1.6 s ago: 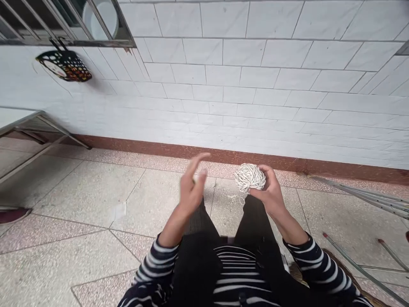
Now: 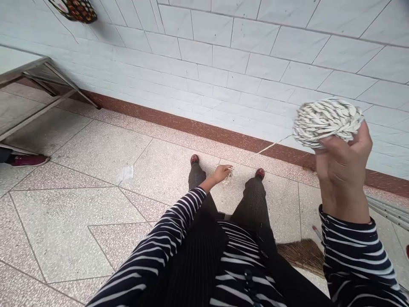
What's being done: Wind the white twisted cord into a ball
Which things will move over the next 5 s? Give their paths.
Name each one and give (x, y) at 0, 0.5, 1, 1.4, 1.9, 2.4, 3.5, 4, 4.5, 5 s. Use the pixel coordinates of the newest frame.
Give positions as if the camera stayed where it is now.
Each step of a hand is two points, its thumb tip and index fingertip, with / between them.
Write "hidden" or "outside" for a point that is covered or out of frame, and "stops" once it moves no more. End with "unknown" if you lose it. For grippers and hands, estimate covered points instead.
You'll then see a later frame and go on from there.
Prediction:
ball of white twisted cord: (327, 123) (352, 151) (287, 144) (273, 137) (246, 186) (239, 193) (252, 182) (251, 181) (252, 179) (257, 180)
left hand: (232, 171)/(234, 171) (202, 151)/(205, 149) (235, 149)/(237, 141) (248, 179)/(245, 186) (238, 168)/(234, 174) (234, 185)/(233, 188) (233, 193)/(231, 197) (227, 183)/(225, 191) (239, 197)/(234, 201) (228, 169)/(228, 169)
right hand: (318, 138)/(340, 117) (340, 152)/(366, 155) (287, 152)/(299, 134) (266, 146)/(281, 130) (253, 193)/(250, 174) (242, 194)/(241, 185) (258, 186)/(259, 175) (259, 185)/(258, 174) (260, 183)/(261, 169) (262, 184)/(263, 171)

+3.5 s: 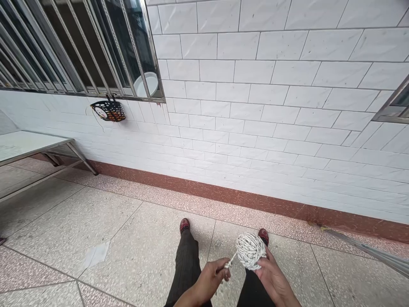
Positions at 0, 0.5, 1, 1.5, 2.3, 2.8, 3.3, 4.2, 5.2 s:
ball of white twisted cord: (251, 251) (250, 249) (250, 246) (254, 248) (259, 242) (260, 242) (248, 250) (301, 203) (331, 188)
left hand: (232, 271)/(231, 278) (223, 256)/(223, 269) (239, 276)/(234, 284) (222, 235)/(223, 235) (236, 271)/(235, 273) (235, 265)/(234, 269) (230, 243)/(233, 252) (215, 210)/(215, 219) (203, 225)/(206, 222)
right hand: (257, 256)/(257, 240) (258, 255)/(255, 238) (258, 251)/(258, 232) (260, 253)/(259, 234) (264, 248)/(265, 229) (266, 251)/(267, 232) (259, 262)/(256, 230) (306, 213)/(309, 198) (328, 207)/(339, 193)

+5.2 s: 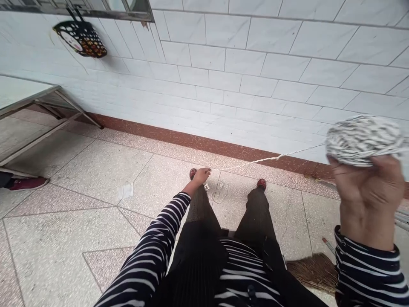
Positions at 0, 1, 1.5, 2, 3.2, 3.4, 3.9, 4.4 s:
ball of white twisted cord: (364, 141) (239, 196) (266, 175) (240, 220) (280, 179) (281, 177) (289, 171) (267, 173)
left hand: (209, 174)/(212, 172) (239, 180)/(238, 186) (242, 205)/(237, 212) (243, 202)/(240, 203) (242, 179)/(242, 185) (233, 183)/(236, 186) (235, 204)/(235, 214) (242, 208)/(240, 213)
right hand: (364, 158)/(392, 142) (250, 184)/(247, 179) (262, 180)/(271, 168) (250, 225)/(238, 211) (292, 188)/(287, 162) (292, 184)/(281, 164) (298, 175)/(292, 159) (269, 173)/(271, 163)

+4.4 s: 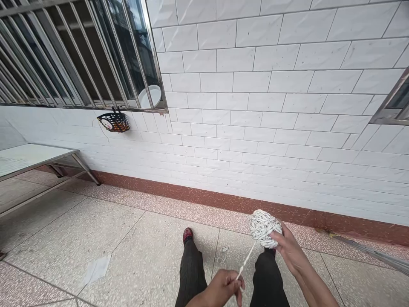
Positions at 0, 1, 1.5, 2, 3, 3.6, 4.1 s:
ball of white twisted cord: (266, 229) (274, 239) (281, 219) (274, 208) (263, 209) (257, 207) (263, 202)
left hand: (246, 282)/(246, 292) (240, 225)/(242, 221) (239, 244)/(239, 250) (235, 236)/(235, 235) (238, 240)/(237, 251) (239, 227)/(238, 210) (239, 222)/(241, 229)
right hand: (267, 229)/(268, 216) (282, 247)/(268, 222) (293, 217)/(282, 206) (283, 208)/(275, 196) (270, 210)/(266, 198) (264, 211)/(262, 195) (268, 213)/(265, 193)

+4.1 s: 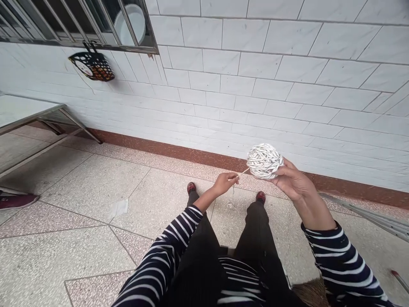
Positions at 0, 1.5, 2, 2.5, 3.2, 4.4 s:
ball of white twisted cord: (265, 161) (368, 178) (366, 180) (311, 167) (243, 179) (254, 206)
left hand: (238, 179)/(238, 185) (236, 105)/(241, 108) (234, 139)/(236, 142) (224, 177)/(225, 180) (238, 200)/(240, 206) (230, 220)/(226, 226)

